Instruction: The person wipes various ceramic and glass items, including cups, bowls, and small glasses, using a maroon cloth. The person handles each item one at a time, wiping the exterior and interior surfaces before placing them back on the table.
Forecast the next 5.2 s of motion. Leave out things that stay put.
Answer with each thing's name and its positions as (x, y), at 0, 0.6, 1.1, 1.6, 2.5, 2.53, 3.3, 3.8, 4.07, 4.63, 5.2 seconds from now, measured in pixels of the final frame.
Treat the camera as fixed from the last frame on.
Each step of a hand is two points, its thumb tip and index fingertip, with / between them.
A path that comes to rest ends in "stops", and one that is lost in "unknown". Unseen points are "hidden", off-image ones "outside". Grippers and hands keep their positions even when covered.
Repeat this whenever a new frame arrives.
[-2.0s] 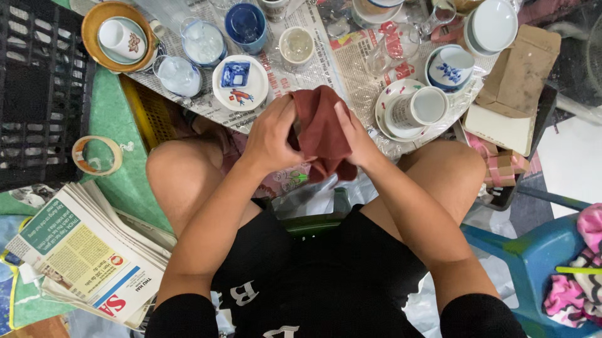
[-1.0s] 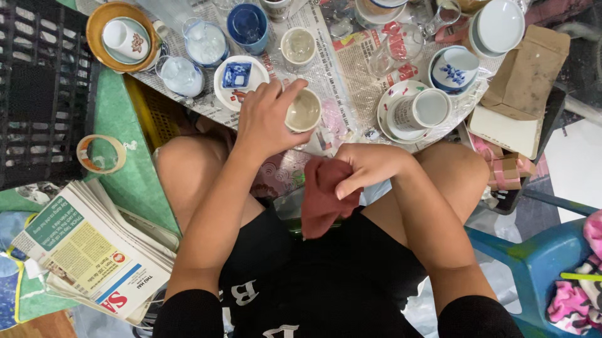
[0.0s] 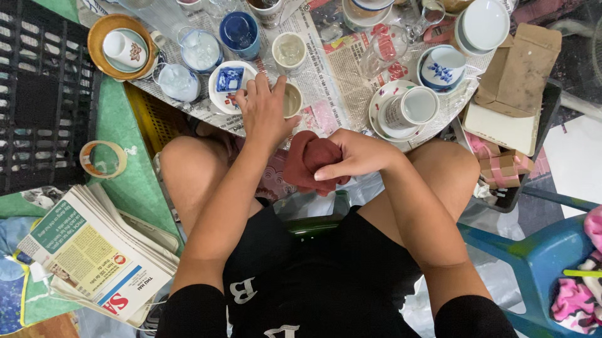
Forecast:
maroon cloth: (310, 162) (334, 180) (381, 147) (372, 137) (354, 100) (355, 94) (301, 132) (322, 129) (310, 122) (322, 130) (338, 121)
small clear glass: (430, 15) (430, 15) hidden hidden (295, 137) (300, 131) hidden hidden hidden hidden hidden
left hand: (298, 121)/(283, 77) (334, 107)/(338, 83) (426, 25)/(436, 6) (430, 21)/(441, 2) (278, 103)/(302, 102) (280, 106)/(304, 105) (314, 128)/(299, 90) (312, 120)/(311, 103) (300, 112)/(311, 111) (322, 142)/(326, 119) (317, 136)/(308, 98)
right hand: (318, 180)/(319, 183) (364, 184)/(346, 177) (438, 122)/(378, 112) (422, 119)/(379, 105) (361, 97)/(359, 76) (362, 98)/(362, 76) (320, 121)/(313, 108) (342, 108)/(334, 99) (324, 136)/(324, 115) (352, 101)/(340, 97) (382, 88)/(361, 80)

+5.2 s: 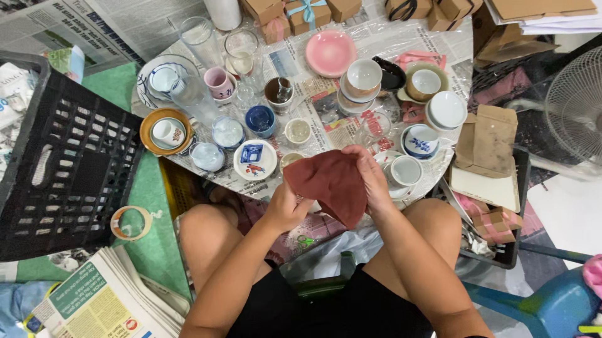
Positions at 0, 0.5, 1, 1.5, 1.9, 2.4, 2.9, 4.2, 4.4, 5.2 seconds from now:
maroon cloth: (329, 183) (317, 186) (309, 208) (307, 191) (305, 201) (323, 192) (319, 187) (316, 188) (324, 183) (316, 184)
small clear glass: hidden hidden hidden (298, 177) (298, 187) (295, 192) (290, 186) stops
left hand: (312, 196)/(305, 165) (290, 180)/(292, 163) (298, 199)/(303, 187) (307, 192)/(302, 174) (296, 175)/(294, 184) (310, 197)/(299, 178) (298, 194)/(299, 173) (296, 180)/(301, 166) (297, 190)/(302, 166) (297, 182)/(297, 165)
right hand: (362, 157)/(345, 151) (339, 186)/(330, 156) (317, 192)/(306, 193) (314, 205)/(313, 186) (310, 197)/(307, 182) (333, 171)/(320, 164) (334, 168)/(321, 159) (332, 174)/(322, 165) (339, 165)/(329, 156) (335, 171)/(321, 159)

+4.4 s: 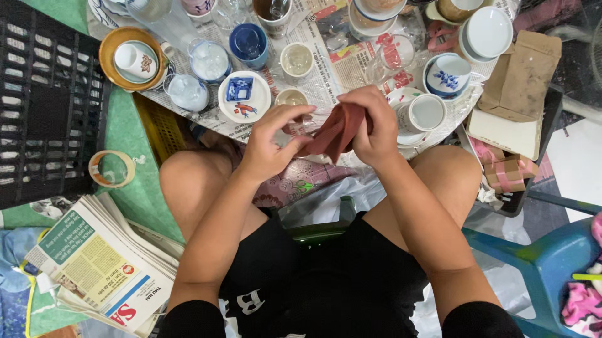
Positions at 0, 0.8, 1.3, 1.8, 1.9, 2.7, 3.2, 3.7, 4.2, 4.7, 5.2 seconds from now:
maroon cloth: (337, 131) (327, 133) (318, 166) (320, 147) (316, 141) (317, 133) (301, 133) (307, 141) (306, 149) (312, 145) (312, 155)
small clear glass: (297, 131) (294, 132) (302, 137) (295, 140) (297, 132) (296, 130) hidden hidden hidden (287, 135) (281, 130)
left hand: (303, 140)/(309, 110) (303, 129)/(303, 107) (309, 144)/(314, 118) (304, 143)/(308, 114) (305, 139)/(304, 113) (307, 124)/(298, 125) (285, 117)/(304, 121) (280, 119)/(294, 113) (294, 133)/(294, 126) (299, 134)/(287, 128) (267, 110)/(296, 119)
right hand: (356, 109)/(344, 98) (350, 116)/(335, 102) (327, 119)/(312, 112) (324, 135)/(324, 134) (322, 144)/(317, 135) (314, 145)/(321, 129) (310, 141)/(309, 122) (332, 130)/(322, 112) (333, 152)/(314, 135) (306, 162)/(310, 137) (327, 154)/(323, 140)

